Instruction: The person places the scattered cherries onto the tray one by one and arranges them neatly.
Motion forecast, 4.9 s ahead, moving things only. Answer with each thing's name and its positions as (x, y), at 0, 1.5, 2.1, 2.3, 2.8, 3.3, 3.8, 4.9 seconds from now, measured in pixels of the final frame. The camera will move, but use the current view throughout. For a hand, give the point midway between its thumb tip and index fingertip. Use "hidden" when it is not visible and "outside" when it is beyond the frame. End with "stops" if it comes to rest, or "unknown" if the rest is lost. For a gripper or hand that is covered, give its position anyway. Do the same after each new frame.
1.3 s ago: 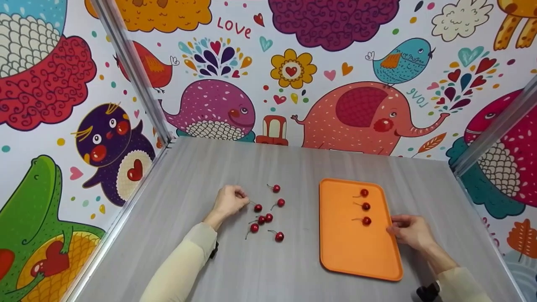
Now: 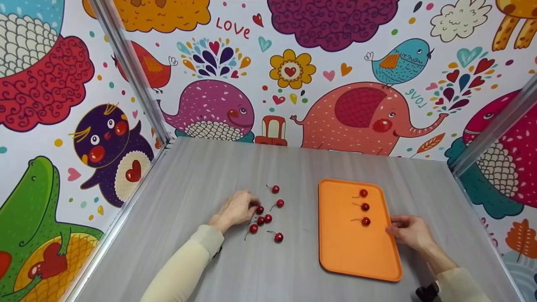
red cherry with stem: (259, 210) (265, 205) (271, 199) (275, 197) (290, 197) (315, 205) (338, 216) (368, 236)
left hand: (258, 212) (260, 212) (266, 208) (270, 207) (285, 209) (308, 215) (331, 224) (361, 243)

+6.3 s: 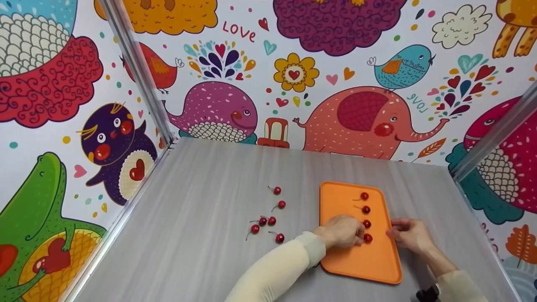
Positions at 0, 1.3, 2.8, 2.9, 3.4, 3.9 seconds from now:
left hand: (363, 247) (347, 232) (280, 206) (276, 207) (265, 217) (252, 225)

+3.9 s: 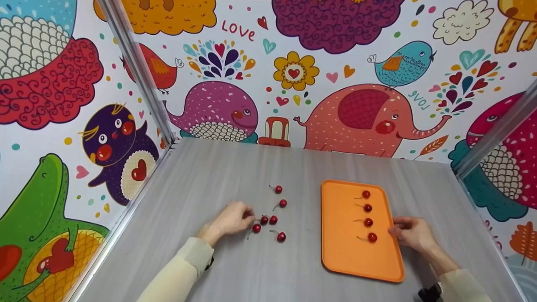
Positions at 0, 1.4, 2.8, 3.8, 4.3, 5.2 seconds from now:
red cherry with stem: (256, 228) (257, 223) (295, 227) (328, 231) (346, 241) (372, 255)
left hand: (254, 224) (254, 227) (291, 227) (321, 232) (339, 241) (362, 254)

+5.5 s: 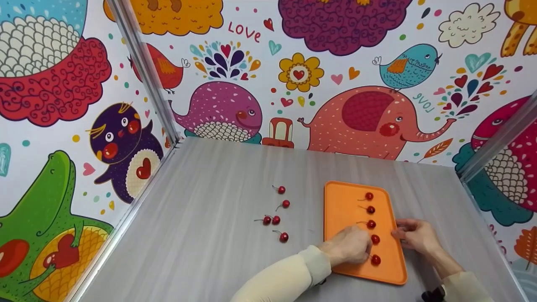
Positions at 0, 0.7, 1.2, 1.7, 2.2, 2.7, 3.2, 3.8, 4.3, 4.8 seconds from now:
left hand: (367, 260) (369, 263) (369, 263) (368, 259) (356, 243) (334, 222) (302, 205) (278, 193) stops

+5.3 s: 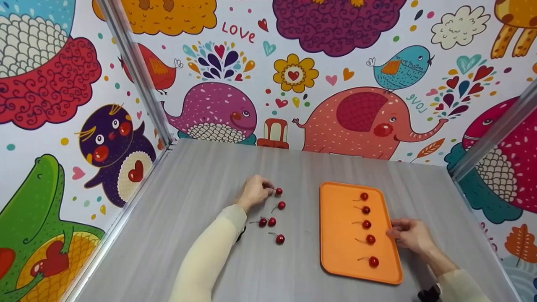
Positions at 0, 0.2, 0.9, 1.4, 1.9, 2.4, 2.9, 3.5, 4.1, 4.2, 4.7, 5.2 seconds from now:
red cherry with stem: (279, 191) (282, 191) (299, 188) (313, 191) (325, 191) (333, 195) stops
left hand: (273, 194) (276, 193) (292, 191) (306, 193) (319, 193) (326, 197) (328, 196) (327, 198) (328, 197) (328, 197) (329, 193) (320, 187)

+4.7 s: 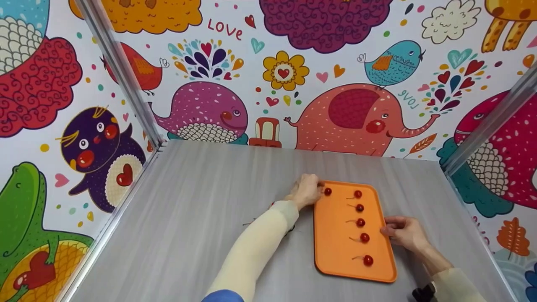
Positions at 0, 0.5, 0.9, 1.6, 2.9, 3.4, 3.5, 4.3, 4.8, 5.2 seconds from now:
red cherry with stem: (275, 205) (275, 205) (275, 205) (275, 205) (276, 209) (275, 204) (276, 203) (285, 200) (294, 198) (303, 198)
left hand: (323, 192) (313, 186) (300, 186) (275, 201) (270, 213) (269, 210) (270, 209) (279, 204) (288, 202) (296, 201)

